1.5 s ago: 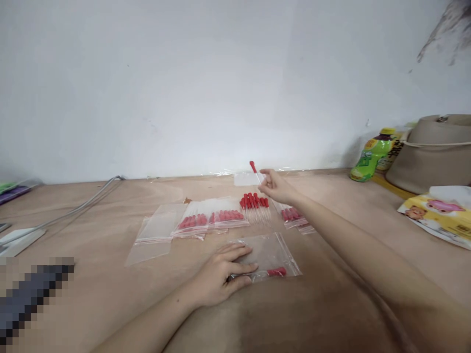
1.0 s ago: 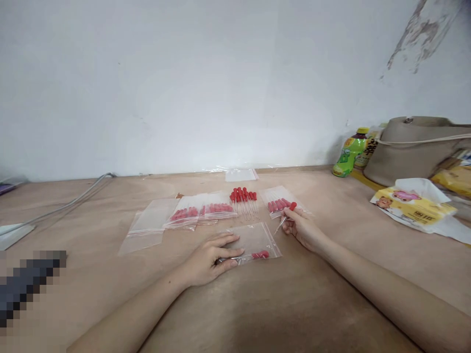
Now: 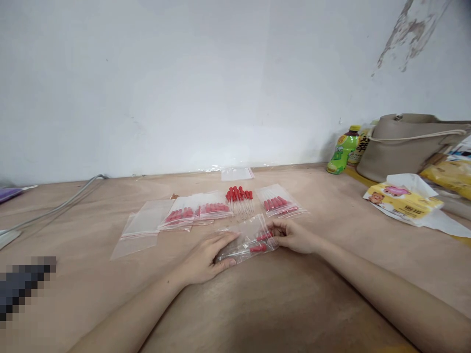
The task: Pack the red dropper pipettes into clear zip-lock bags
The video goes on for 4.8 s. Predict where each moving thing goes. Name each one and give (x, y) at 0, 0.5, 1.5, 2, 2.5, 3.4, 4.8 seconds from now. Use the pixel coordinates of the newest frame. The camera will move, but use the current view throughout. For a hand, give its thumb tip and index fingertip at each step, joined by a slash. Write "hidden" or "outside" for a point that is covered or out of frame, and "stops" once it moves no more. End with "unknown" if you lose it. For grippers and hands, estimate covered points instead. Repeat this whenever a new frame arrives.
red dropper pipette: hidden hidden (251, 200) (280, 215) (263, 237) hidden hidden
red dropper pipette: hidden hidden hidden hidden hidden (259, 201) (263, 227)
left hand: (234, 261)/(240, 235) (234, 261)/(240, 236) (233, 264)/(242, 245) unknown
right hand: (267, 242)/(262, 237) (263, 242)/(257, 244) (248, 200)/(246, 191) (279, 212)/(285, 202) (272, 233)/(273, 232) (257, 200)/(256, 198) (271, 218)/(276, 216)

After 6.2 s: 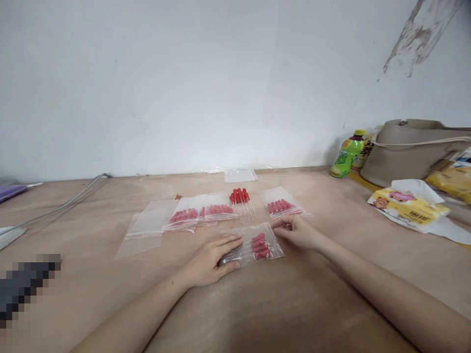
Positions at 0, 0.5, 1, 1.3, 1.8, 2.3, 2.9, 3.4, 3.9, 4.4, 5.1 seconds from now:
clear zip-lock bag: (251, 244) (252, 245) (252, 245) (252, 245) (251, 244) (250, 243) (249, 243) (251, 243) (252, 243) (276, 200) (273, 202)
red dropper pipette: hidden (254, 199) (267, 196) (290, 210) (275, 221) (266, 233) (249, 235) hidden hidden hidden hidden
right hand: (273, 230)/(270, 228) (252, 201)/(252, 200) (264, 200)/(264, 189) (285, 210)/(296, 192) (278, 217)/(281, 213) (272, 233)/(270, 231) (263, 227)/(263, 230) (266, 231)/(258, 237) (264, 227)/(267, 232) (287, 195)/(283, 195) (275, 208)/(285, 209)

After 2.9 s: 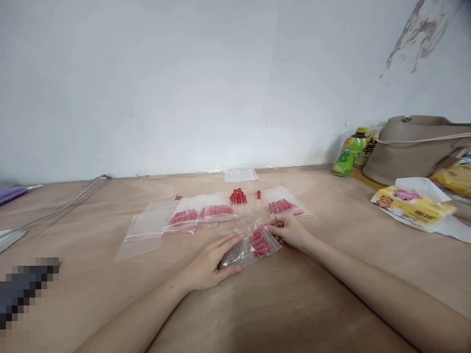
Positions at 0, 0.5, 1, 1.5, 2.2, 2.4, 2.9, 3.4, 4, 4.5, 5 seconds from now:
clear zip-lock bag: (249, 244) (252, 245) (253, 245) (277, 201) (274, 202) (271, 203) (284, 205) stops
clear zip-lock bag: (152, 221) (152, 221) (152, 221) (152, 221) (152, 221) (152, 221) (152, 221) (155, 219) (155, 202) (251, 254) (237, 255)
red dropper pipette: (259, 201) (259, 201) (259, 201) (259, 201) (259, 201) (259, 201) (259, 201) (254, 204) (270, 209) (278, 225) (282, 222)
left hand: (239, 268)/(245, 236) (239, 268)/(244, 236) (240, 270)/(247, 240) (238, 264)/(241, 231) (238, 265)/(242, 235) (239, 265)/(243, 236) (214, 227)/(217, 217) (158, 217)/(143, 214) (149, 195)/(142, 179) (243, 274)/(242, 256) (250, 278)/(248, 255)
right hand: (264, 228)/(265, 230) (268, 232)/(259, 237) (265, 228)/(268, 233) (288, 195)/(285, 195) (276, 208)/(286, 209) (268, 204)/(267, 192) (274, 210)/(271, 205) (253, 201)/(256, 196) (270, 204)/(278, 182) (274, 219)/(280, 205) (280, 213)/(287, 203)

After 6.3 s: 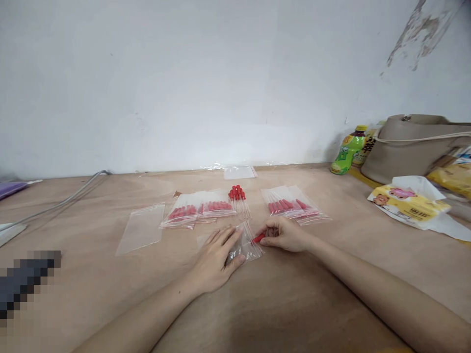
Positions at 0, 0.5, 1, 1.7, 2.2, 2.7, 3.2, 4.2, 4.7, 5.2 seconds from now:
clear zip-lock bag: (233, 245) (232, 245) (240, 244) (243, 242) (243, 242) (245, 242) stops
red dropper pipette: (252, 245) (247, 246) (251, 241) (250, 243) (249, 244) (248, 250) (246, 255) stops
red dropper pipette: hidden hidden hidden hidden hidden hidden hidden (247, 197) (277, 204) (262, 231)
left hand: (243, 256)/(243, 229) (243, 256)/(244, 229) (238, 253)/(241, 232) (236, 255)/(232, 251) (239, 258)/(242, 241) (238, 258)/(231, 254) (239, 260)/(237, 247) (239, 260)/(243, 242) (239, 259)/(243, 239) (239, 260)/(243, 236)
right hand: (260, 243)/(257, 239) (258, 240)/(254, 242) (257, 232)/(263, 235) (264, 231)/(262, 226) (262, 235)/(262, 222) (262, 239)/(260, 224) (262, 237)/(258, 222) (246, 198)/(245, 194) (271, 206)/(280, 184) (271, 224)/(270, 223)

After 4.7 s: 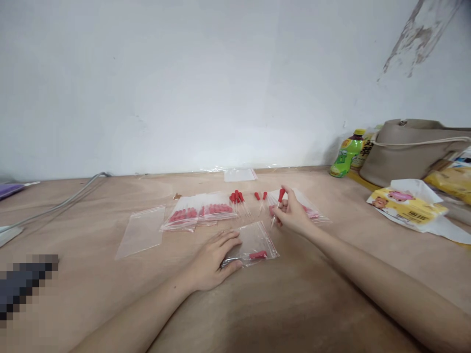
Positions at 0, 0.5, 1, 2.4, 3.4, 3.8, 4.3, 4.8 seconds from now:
red dropper pipette: (278, 207) (263, 234) (250, 246) (247, 252) hidden hidden hidden hidden
red dropper pipette: (263, 202) (263, 202) (263, 202) (267, 198) (266, 232) (259, 239) (247, 245) (244, 246)
left hand: (241, 262)/(244, 242) (240, 263)/(245, 239) (242, 264)/(245, 238) (241, 266)/(238, 251) (241, 265)/(244, 236) (242, 265)/(243, 237) (242, 266)/(244, 237) (242, 265)/(240, 252)
right hand: (272, 209)/(281, 187) (273, 227)/(271, 226) (265, 243)/(259, 247) (267, 192)/(270, 180) (277, 223)/(275, 220) (268, 235)/(268, 232) (260, 237)/(259, 240) (265, 199)/(265, 196)

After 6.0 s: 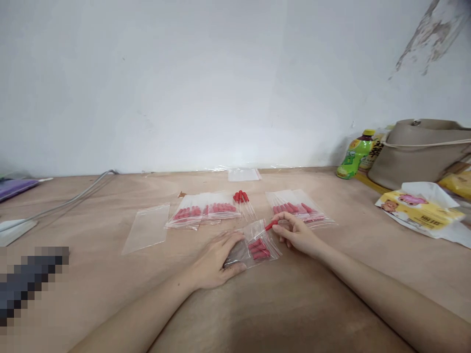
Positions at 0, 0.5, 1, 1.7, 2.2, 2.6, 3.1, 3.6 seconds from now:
red dropper pipette: (263, 230) (256, 236) (250, 242) (245, 243) hidden hidden hidden hidden
red dropper pipette: hidden hidden hidden hidden hidden (274, 199) (281, 219) (282, 221)
right hand: (273, 227)/(275, 224) (265, 231)/(262, 229) (264, 233)/(263, 234) (267, 224)/(267, 225) unknown

